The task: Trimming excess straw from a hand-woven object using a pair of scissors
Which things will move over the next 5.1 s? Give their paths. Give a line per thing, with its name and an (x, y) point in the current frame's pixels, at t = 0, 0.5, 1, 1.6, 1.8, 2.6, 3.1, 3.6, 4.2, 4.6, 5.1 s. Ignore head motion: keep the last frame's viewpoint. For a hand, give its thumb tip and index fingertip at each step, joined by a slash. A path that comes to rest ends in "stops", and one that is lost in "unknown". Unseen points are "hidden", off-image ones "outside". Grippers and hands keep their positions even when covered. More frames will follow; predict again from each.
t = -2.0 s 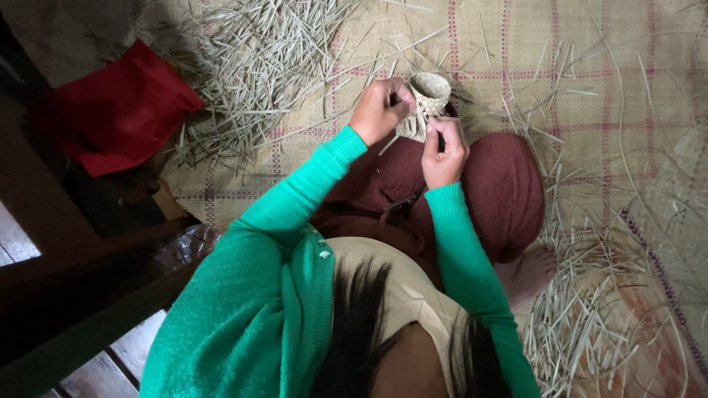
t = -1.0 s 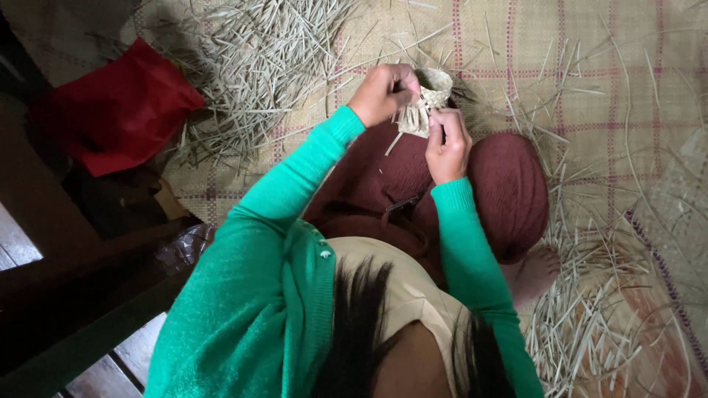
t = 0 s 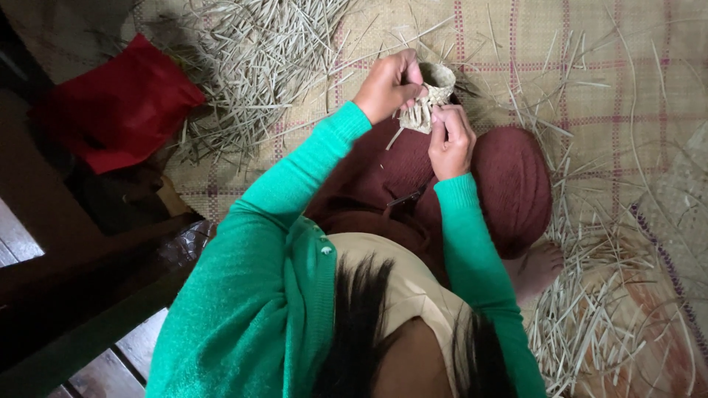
small woven straw basket: (428, 97) (430, 97) (431, 97) (429, 98) (428, 99) (428, 100) (426, 104) (435, 95) (435, 91) (431, 107) (424, 112)
left hand: (416, 91)/(415, 83) (410, 101)/(427, 89) (435, 87)/(420, 85) (410, 94)/(425, 78) (408, 91)/(416, 89) (414, 115)/(427, 91) (415, 108)/(430, 102) (432, 102)/(414, 97) (424, 94)/(418, 97) (418, 100)/(427, 68) (415, 104)/(419, 83)
right hand: (436, 119)/(434, 115) (437, 120)/(438, 122) (441, 126)/(433, 111) (440, 125)/(434, 110) (438, 125)/(429, 109) (442, 136)/(431, 111) (440, 137)/(431, 112) (444, 132)/(437, 110) (443, 125)/(436, 105) (446, 134)/(440, 112) (446, 137)/(436, 114)

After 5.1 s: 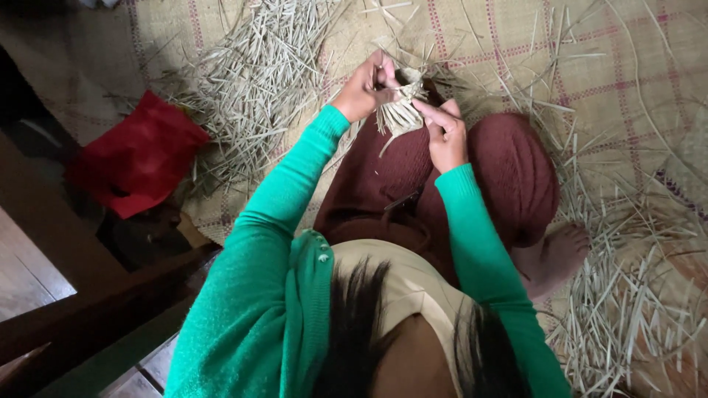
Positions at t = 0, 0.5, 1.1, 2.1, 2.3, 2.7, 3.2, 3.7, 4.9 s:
small woven straw basket: (403, 103) (396, 102) (391, 96) (393, 90) (393, 90) (393, 100) (392, 112) (325, 81) (388, 110)
black-handled scissors: (404, 202) (404, 202) (404, 202) (404, 202) (404, 202) (404, 202) (404, 202) (404, 202) (529, 111)
thin black weaving awl: hidden hidden (419, 108) (412, 96) (424, 99) (418, 104) (417, 110) (589, 150) hidden
left hand: (393, 97)/(391, 77) (380, 95)/(390, 75) (391, 118)/(387, 105) (387, 106)/(384, 105) (380, 100)/(381, 98) (389, 103)/(389, 103) (384, 118)/(383, 111) (320, 86)/(303, 53) (380, 106)/(380, 92)
right hand: (430, 123)/(414, 102) (433, 131)/(414, 106) (403, 111)/(407, 107) (411, 106)/(419, 107) (419, 101)/(419, 97) (406, 107)/(411, 107) (401, 116)/(408, 119) (580, 137)/(564, 129) (515, 149)/(535, 143)

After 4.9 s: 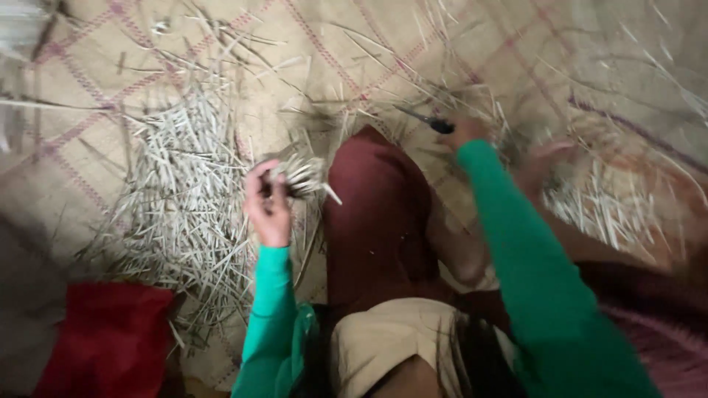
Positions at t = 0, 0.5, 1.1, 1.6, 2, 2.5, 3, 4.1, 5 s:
small woven straw basket: (297, 177) (326, 151) (366, 157) (374, 152) (329, 131) (284, 141) (309, 162) (328, 159) (333, 183)
black-handled scissors: (429, 119) (373, 154) (373, 154) (373, 154) (373, 154) (373, 154) (373, 154) (343, 124) (381, 192)
left hand: (288, 176)/(281, 164) (304, 172)/(296, 160) (358, 180)/(356, 157) (379, 191)/(372, 175) (326, 147)/(317, 126) (283, 165)/(282, 152) (318, 181)/(318, 178) (324, 168)/(326, 164) (321, 181)/(331, 180)
right hand: (434, 142)/(449, 128) (430, 126)/(427, 116) (407, 147)/(400, 139) (405, 145)/(413, 145) (416, 107)/(430, 112) (358, 141)/(357, 129) (417, 111)/(423, 104) (374, 152)/(376, 145) (450, 162)/(465, 134)

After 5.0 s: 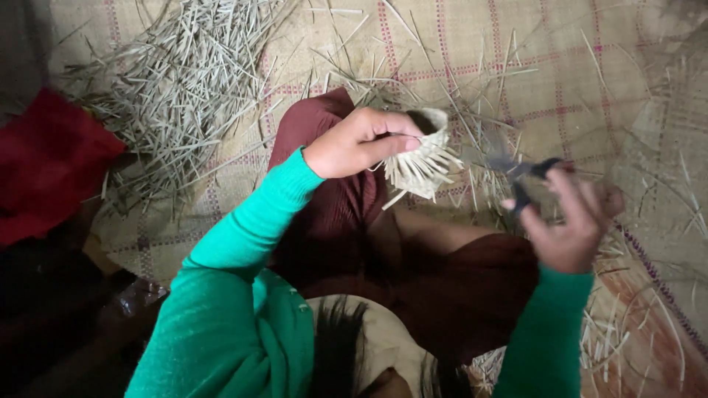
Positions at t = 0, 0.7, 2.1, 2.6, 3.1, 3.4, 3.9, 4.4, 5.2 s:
small woven straw basket: (420, 153) (430, 160) (417, 156) (417, 134) (435, 124) (432, 131) (427, 119) (423, 110) (419, 128)
black-handled scissors: (515, 172) (488, 188) (495, 160) (484, 189) (459, 207) (484, 193) (453, 196) (431, 191) (434, 195)
left hand: (411, 145)/(418, 150) (432, 174)/(436, 158) (421, 161)/(422, 159) (407, 151)/(416, 135) (409, 152)/(417, 131) (406, 145)/(414, 127) (402, 139)/(405, 128) (403, 135)/(402, 133) (409, 142)/(409, 142)
right hand: (516, 189)/(548, 168) (509, 196)/(516, 191) (433, 175)/(451, 171) (444, 210)/(465, 196) (424, 223)/(438, 216) (448, 213)/(457, 208) (420, 220)/(440, 210) (409, 215)/(433, 212) (414, 217)/(433, 219)

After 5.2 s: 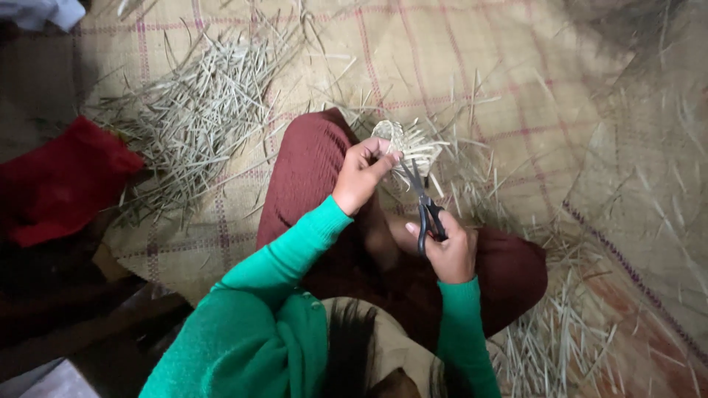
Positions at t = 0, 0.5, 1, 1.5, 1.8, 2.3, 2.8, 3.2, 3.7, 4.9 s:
small woven straw basket: (405, 145) (411, 153) (411, 164) (419, 161) (420, 165) (412, 173) (400, 177) (399, 173) (397, 178) (398, 179)
black-handled scissors: (423, 201) (426, 218) (425, 226) (431, 225) (427, 227) (422, 224) (416, 223) (415, 219) stops
left hand: (397, 158)/(397, 158) (408, 171)/(405, 165) (412, 183)/(410, 174) (417, 186)/(415, 175) (412, 182)/(413, 174) (403, 179)/(402, 176) (396, 176)/(392, 176) stops
right hand: (409, 226)/(426, 227) (406, 239)/(426, 246) (407, 244)/(426, 246) (410, 240)/(430, 248) (406, 243)/(430, 251) (410, 245)/(435, 249) (418, 252)/(430, 252) (414, 248)/(430, 248) (420, 247)/(433, 246) (426, 245)/(436, 241)

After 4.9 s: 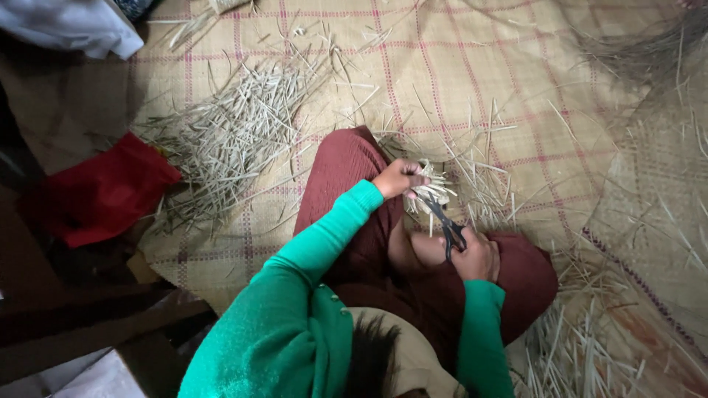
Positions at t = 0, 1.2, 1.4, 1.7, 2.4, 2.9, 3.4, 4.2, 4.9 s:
small woven straw basket: (427, 187) (432, 180) (438, 170) (432, 179) (432, 163) (429, 152) (438, 163) (435, 171) (436, 175)
black-handled scissors: (446, 223) (439, 217) (444, 213) (444, 216) (456, 213) (447, 215) (442, 213) (448, 217) (447, 220)
left hand: (426, 182)/(423, 183) (420, 172)/(422, 175) (421, 169)/(421, 171) (421, 185)/(425, 171) (427, 178)/(422, 154) (431, 174)/(416, 146) (423, 181)/(413, 152) (425, 185)/(417, 164) (423, 184)/(414, 168)
right hand: (452, 250)/(463, 246) (433, 238)/(451, 239) (430, 229)/(451, 234) (446, 241)/(457, 239) (461, 247)/(477, 240) (436, 249)/(466, 253) (421, 234)/(451, 239) (442, 227)/(458, 238) (455, 242)/(461, 241)

